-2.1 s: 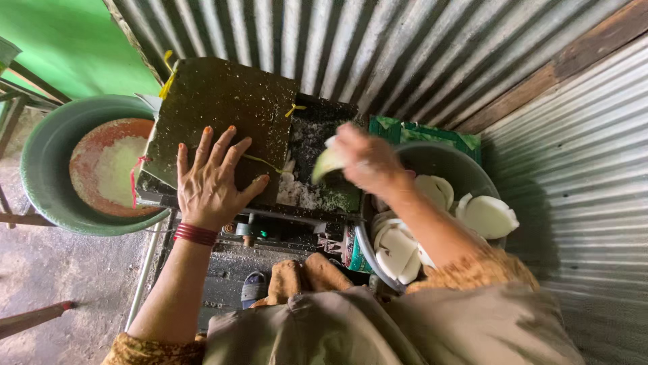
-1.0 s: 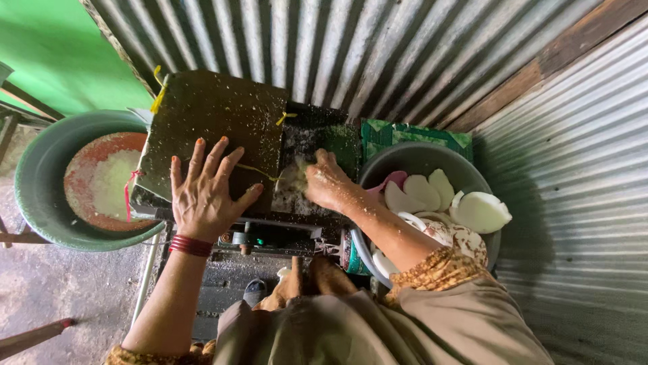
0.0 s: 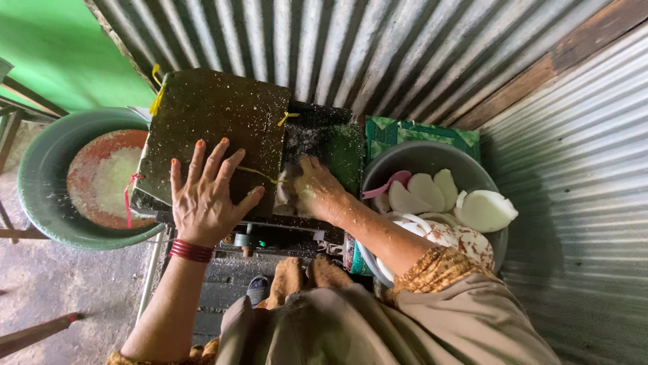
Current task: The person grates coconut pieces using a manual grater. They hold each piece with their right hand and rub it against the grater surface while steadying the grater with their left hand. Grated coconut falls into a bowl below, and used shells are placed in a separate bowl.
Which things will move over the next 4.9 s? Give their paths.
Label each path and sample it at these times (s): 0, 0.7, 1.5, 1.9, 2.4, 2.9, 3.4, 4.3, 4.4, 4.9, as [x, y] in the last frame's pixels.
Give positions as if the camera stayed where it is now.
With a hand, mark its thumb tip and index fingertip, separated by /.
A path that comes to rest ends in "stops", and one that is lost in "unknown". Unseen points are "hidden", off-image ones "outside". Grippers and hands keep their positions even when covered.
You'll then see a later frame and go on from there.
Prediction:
white coconut piece: [291, 180] [290, 183] [294, 185] [291, 185] [293, 183] [292, 182] [295, 182] [326, 150] [396, 157] [513, 178]
left hand: [262, 190]/[239, 149] [262, 191]/[240, 149] [263, 190]/[239, 149] [262, 190]/[238, 149] [263, 189]/[241, 147] [264, 189]/[240, 147] [263, 188]/[240, 145] [258, 179]/[235, 142] stops
right hand: [303, 203]/[303, 190] [299, 192]/[297, 172] [297, 197]/[303, 180] [302, 192]/[303, 192] [296, 192]/[300, 184] [300, 188]/[302, 185] [297, 189]/[303, 185] [325, 165]/[325, 154] [393, 167]/[395, 155] [473, 197]/[498, 180]

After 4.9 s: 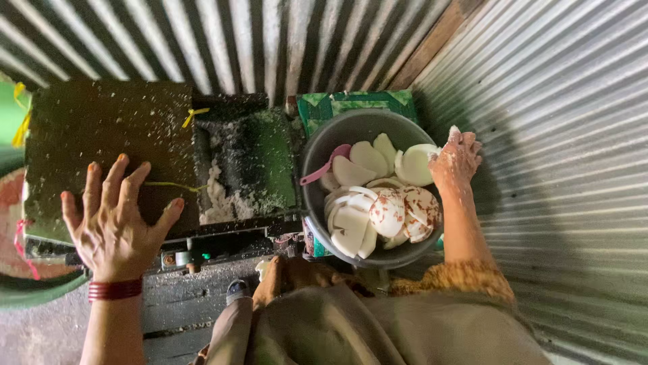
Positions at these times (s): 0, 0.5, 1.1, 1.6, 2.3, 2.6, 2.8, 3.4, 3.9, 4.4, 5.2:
white coconut piece: hidden hidden [352, 242] [266, 180] [236, 192] [234, 194] [235, 196] [237, 197] [238, 193] stops
left hand: [182, 202]/[143, 169] [182, 203]/[144, 165] [184, 207]/[144, 169] [185, 213]/[147, 176] [185, 215]/[146, 179] [184, 215]/[146, 178] [186, 214]/[146, 178] [186, 214]/[146, 178] [186, 214]/[146, 178] [187, 215]/[147, 179] [116, 196]/[49, 166]
right hand: [422, 162]/[441, 139] [360, 209]/[360, 188] [355, 252]/[344, 230] [285, 183]/[270, 156] [262, 187]/[257, 180] [256, 200]/[253, 186] [255, 195]/[250, 185] [258, 199]/[250, 191] [249, 198]/[249, 188] [252, 203]/[253, 188] [246, 197]/[251, 187]

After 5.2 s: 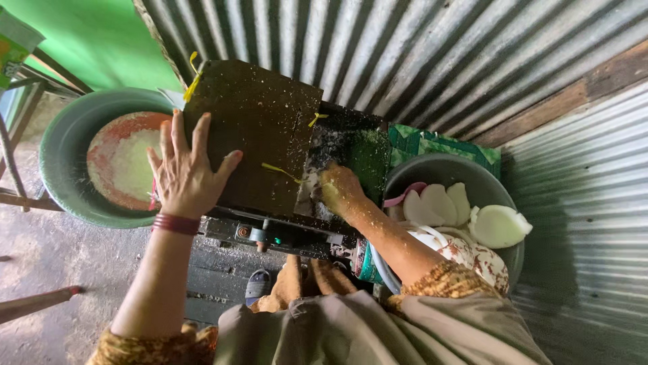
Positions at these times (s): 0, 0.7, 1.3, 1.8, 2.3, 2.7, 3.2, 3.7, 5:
white coconut piece: [315, 182] [313, 181] [310, 184] [315, 157] hidden hidden hidden hidden hidden
large white coconut piece: hidden hidden hidden hidden [426, 258] [437, 248] [405, 188] [326, 179] [316, 169]
right hand: [320, 192]/[326, 184] [314, 191]/[319, 186] [321, 189]/[322, 191] [320, 164]/[318, 162] [419, 245]/[414, 219] [421, 247]/[424, 227] [428, 191]/[438, 169] [350, 173]/[324, 161] [325, 184]/[328, 152]

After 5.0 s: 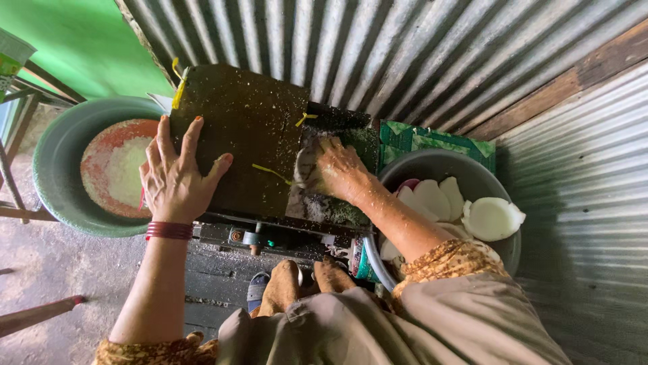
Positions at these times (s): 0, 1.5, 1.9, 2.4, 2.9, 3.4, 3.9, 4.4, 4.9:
large white coconut piece: [309, 167] [309, 177] [306, 182] [309, 182] [308, 186] [309, 183] [307, 183] [306, 186] [304, 194]
right hand: [319, 182]/[320, 149] [309, 196]/[318, 160] [314, 191]/[311, 155] [319, 195]/[314, 170] [322, 198]/[322, 182] [321, 189]/[316, 169] [310, 199]/[316, 183] [311, 199]/[319, 189] [304, 207]/[313, 199]

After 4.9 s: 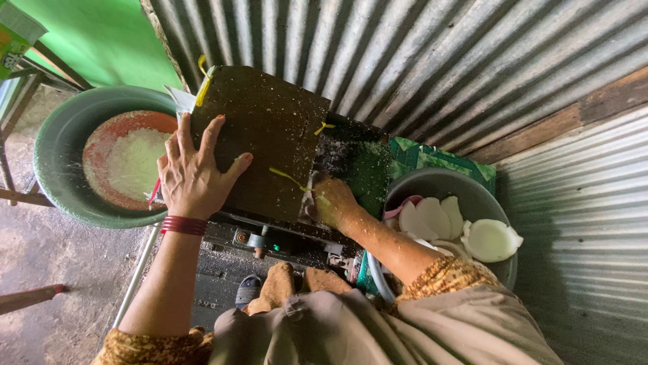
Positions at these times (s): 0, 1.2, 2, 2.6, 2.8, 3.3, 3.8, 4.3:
large white coconut piece: [312, 196] [317, 191] [317, 191] [316, 196] [314, 195] [401, 178] hidden hidden
white coconut piece: hidden hidden hidden hidden hidden hidden [424, 246] [394, 164]
right hand: [311, 208]/[320, 201] [322, 196]/[326, 173] [333, 196]/[329, 194] [332, 201]/[330, 202] [323, 199]/[322, 201] [394, 180]/[392, 173] [429, 243]/[421, 230] [408, 175]/[417, 152]

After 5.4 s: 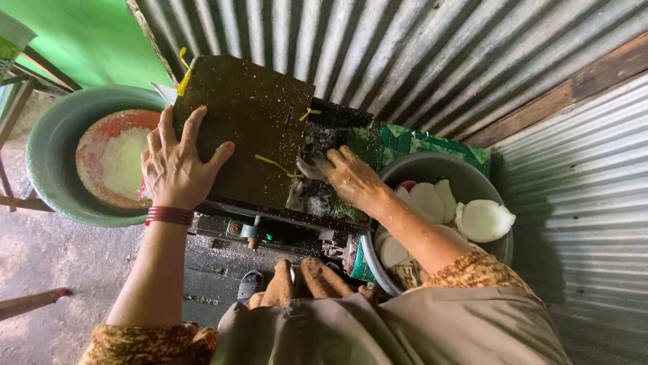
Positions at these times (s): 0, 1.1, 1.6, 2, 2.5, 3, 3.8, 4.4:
white coconut piece: hidden hidden hidden hidden hidden hidden [401, 228] [312, 158]
right hand: [336, 171]/[311, 162] [327, 177]/[322, 168] [319, 179]/[310, 171] [307, 183]/[306, 181] [322, 178]/[318, 180] [310, 177]/[310, 175] [423, 227]/[423, 218] [333, 177]/[314, 154]

